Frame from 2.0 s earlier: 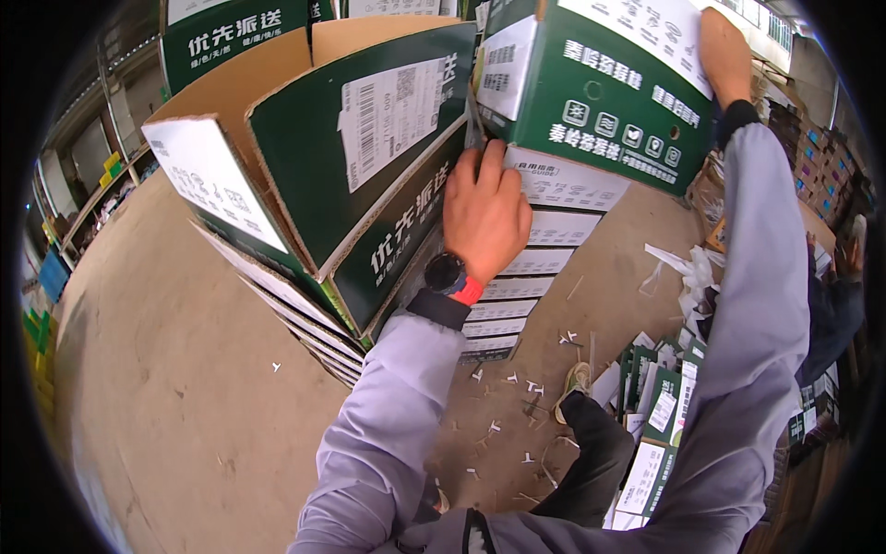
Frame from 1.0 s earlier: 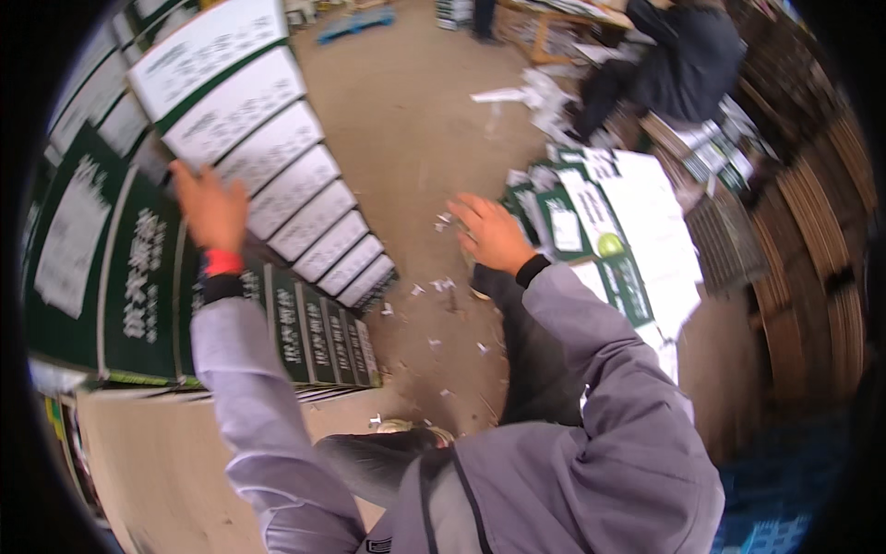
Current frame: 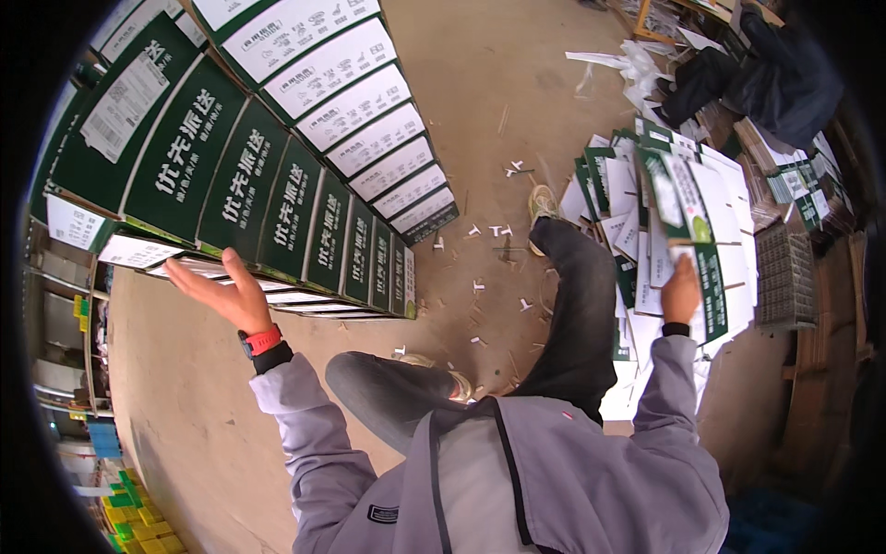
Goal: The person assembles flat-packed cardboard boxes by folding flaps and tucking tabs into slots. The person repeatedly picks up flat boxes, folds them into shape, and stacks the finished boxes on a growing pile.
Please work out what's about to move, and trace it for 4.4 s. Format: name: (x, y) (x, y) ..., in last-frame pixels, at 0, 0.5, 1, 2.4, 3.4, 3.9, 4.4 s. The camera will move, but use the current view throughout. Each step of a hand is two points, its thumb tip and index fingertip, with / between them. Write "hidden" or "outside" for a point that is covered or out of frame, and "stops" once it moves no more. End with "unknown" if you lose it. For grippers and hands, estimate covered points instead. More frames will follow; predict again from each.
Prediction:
green and white cardboard box: (699, 238) (713, 106) (384, 247) (454, 298) stops
left hand: (225, 249)/(170, 263) (400, 221)/(380, 190) (291, 296)/(292, 283) (437, 334)/(433, 317) (462, 336)/(447, 319) (460, 334)/(447, 318) (440, 319)/(431, 296)
right hand: (678, 273)/(684, 251) (810, 244)/(811, 218) (638, 141)/(672, 135) (538, 232)/(536, 220) stops

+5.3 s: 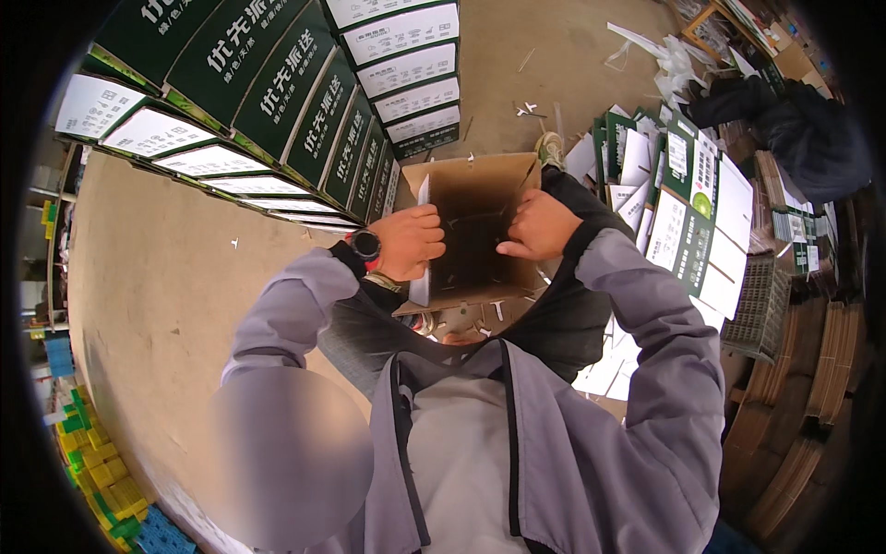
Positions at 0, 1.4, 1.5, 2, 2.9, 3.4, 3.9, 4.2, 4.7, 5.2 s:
green and white cardboard box: (473, 231) (458, 236) (457, 235) (448, 204) (448, 196) (447, 202) (448, 209) (455, 209) (455, 251) (455, 232)
left hand: (421, 261)/(425, 251) (466, 208)/(484, 182) (424, 180)/(430, 162) (418, 245)/(386, 209) (430, 222)/(404, 185) (436, 220)/(419, 185) (464, 225)/(447, 200) (413, 200)/(406, 197) (395, 232)/(410, 233) (403, 264)/(398, 251)
right hand: (502, 249)/(531, 238) (504, 308)/(488, 293) (502, 295)/(490, 287) (510, 252)/(513, 210) (475, 202)/(501, 164) (464, 206)/(476, 176) (456, 222)/(453, 197) (497, 196)/(493, 202) (517, 229)/(503, 243) (499, 230)/(512, 227)

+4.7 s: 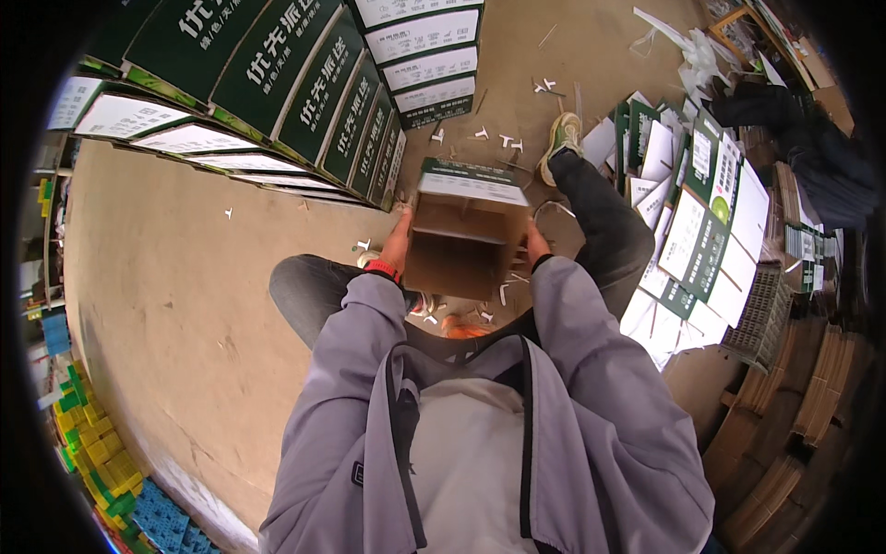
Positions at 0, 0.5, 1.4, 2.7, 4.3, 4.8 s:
green and white cardboard box: (465, 230) (466, 210) (470, 236) hidden hidden hidden
left hand: (403, 205)/(418, 207) (408, 239)/(404, 224) (415, 251)/(405, 245) unknown
right hand: (533, 214)/(515, 225) (514, 214)/(527, 211) (473, 228)/(475, 235) unknown

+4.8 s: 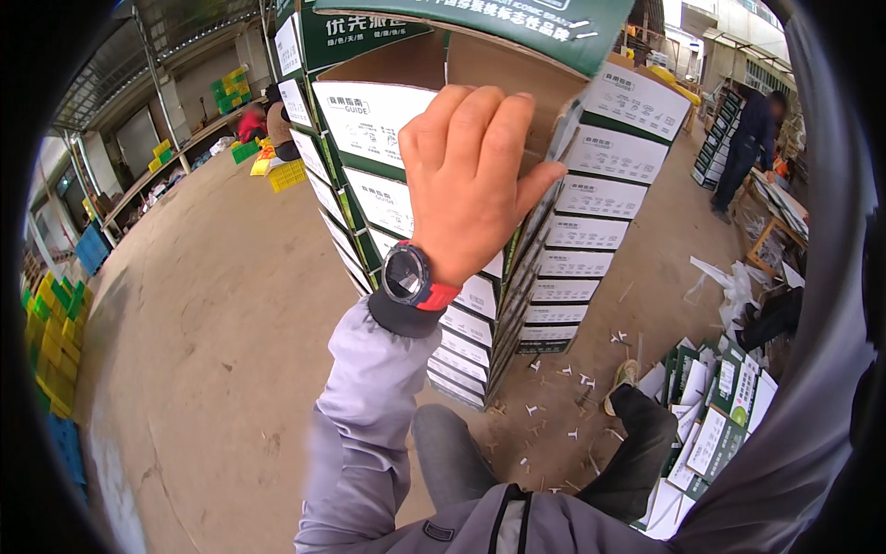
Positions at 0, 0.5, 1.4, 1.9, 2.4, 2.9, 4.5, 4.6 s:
green and white cardboard box: (728, 420) (728, 420) (754, 448) (733, 432) (756, 383) (606, 355) (567, 416) (568, 415)
left hand: (543, 165)/(526, 98) (547, 165)/(535, 100) (523, 356)/(530, 332) (491, 424)/(495, 413) (542, 397)/(548, 379) (497, 346)/(492, 328) (555, 440)/(531, 426) (552, 434)/(532, 421)

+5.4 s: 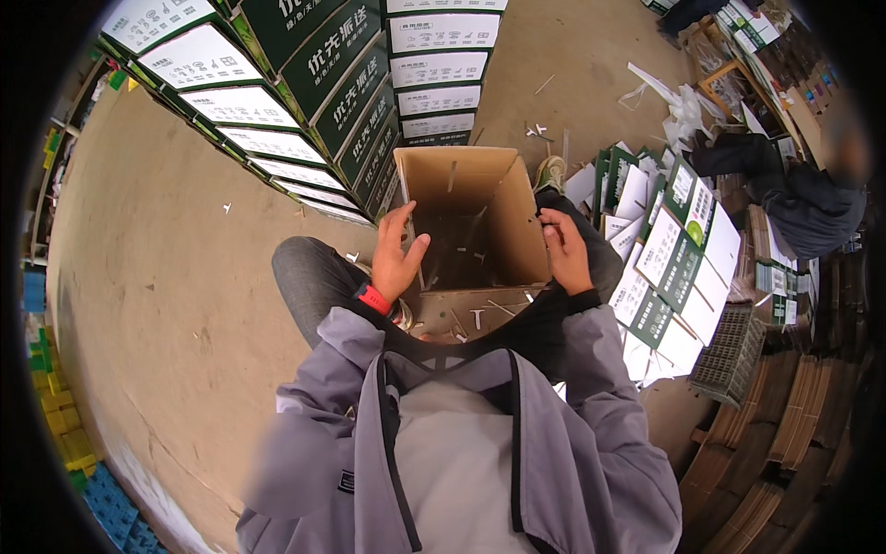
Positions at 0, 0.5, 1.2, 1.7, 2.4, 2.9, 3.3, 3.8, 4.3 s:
green and white cardboard box: (471, 222) (464, 225) (467, 223) (466, 232) (446, 246) (456, 243) (468, 241) (455, 216) (455, 216)
left hand: (426, 239)/(414, 207) (432, 241)/(422, 239) (431, 167)/(418, 159) (431, 231)/(420, 189) (431, 267)/(425, 256) (402, 172)/(399, 143) (428, 289)/(410, 242) (400, 252)/(425, 215) (424, 232)/(407, 192)
right hand: (544, 230)/(542, 214) (524, 244)/(523, 242) (464, 305)/(464, 284) (443, 255)/(455, 234) (459, 254)/(469, 221) (458, 256)/(463, 229) (523, 273)/(543, 240) (501, 264)/(497, 225) (474, 221)/(511, 195)

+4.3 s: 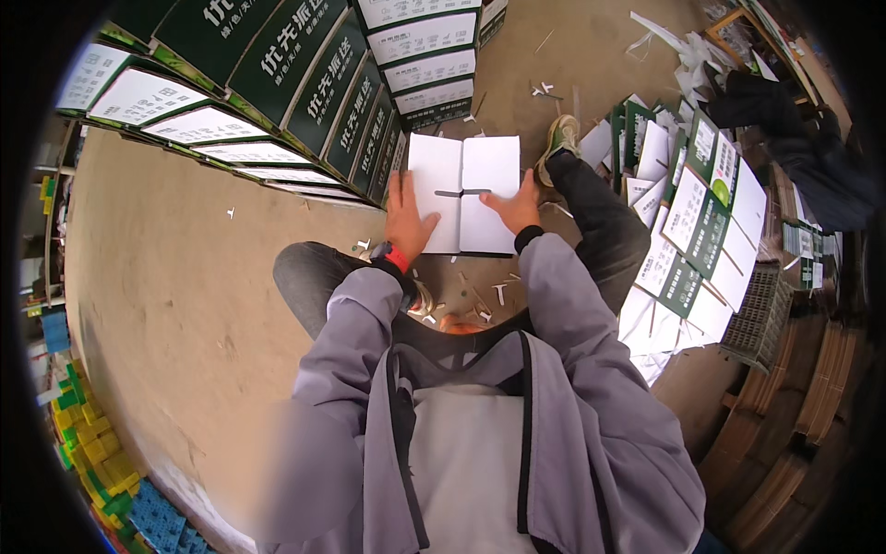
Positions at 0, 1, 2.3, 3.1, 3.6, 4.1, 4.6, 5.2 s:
green and white cardboard box: (462, 194) (457, 209) (458, 193) (459, 264) (461, 279) (446, 156) stops
left hand: (432, 215)/(407, 176) (441, 219)/(421, 184) (373, 199)/(405, 204) (407, 244)/(402, 238) (407, 249)/(402, 240) (380, 213)/(377, 209) (411, 238)/(414, 239) (413, 249)/(416, 251)
right hand: (483, 197)/(520, 164) (467, 203)/(495, 171) (540, 206)/(517, 213) (469, 262)/(469, 261) (471, 253)/(472, 257) (487, 174)/(488, 153) (686, 246)/(677, 251) (671, 201)/(642, 200)

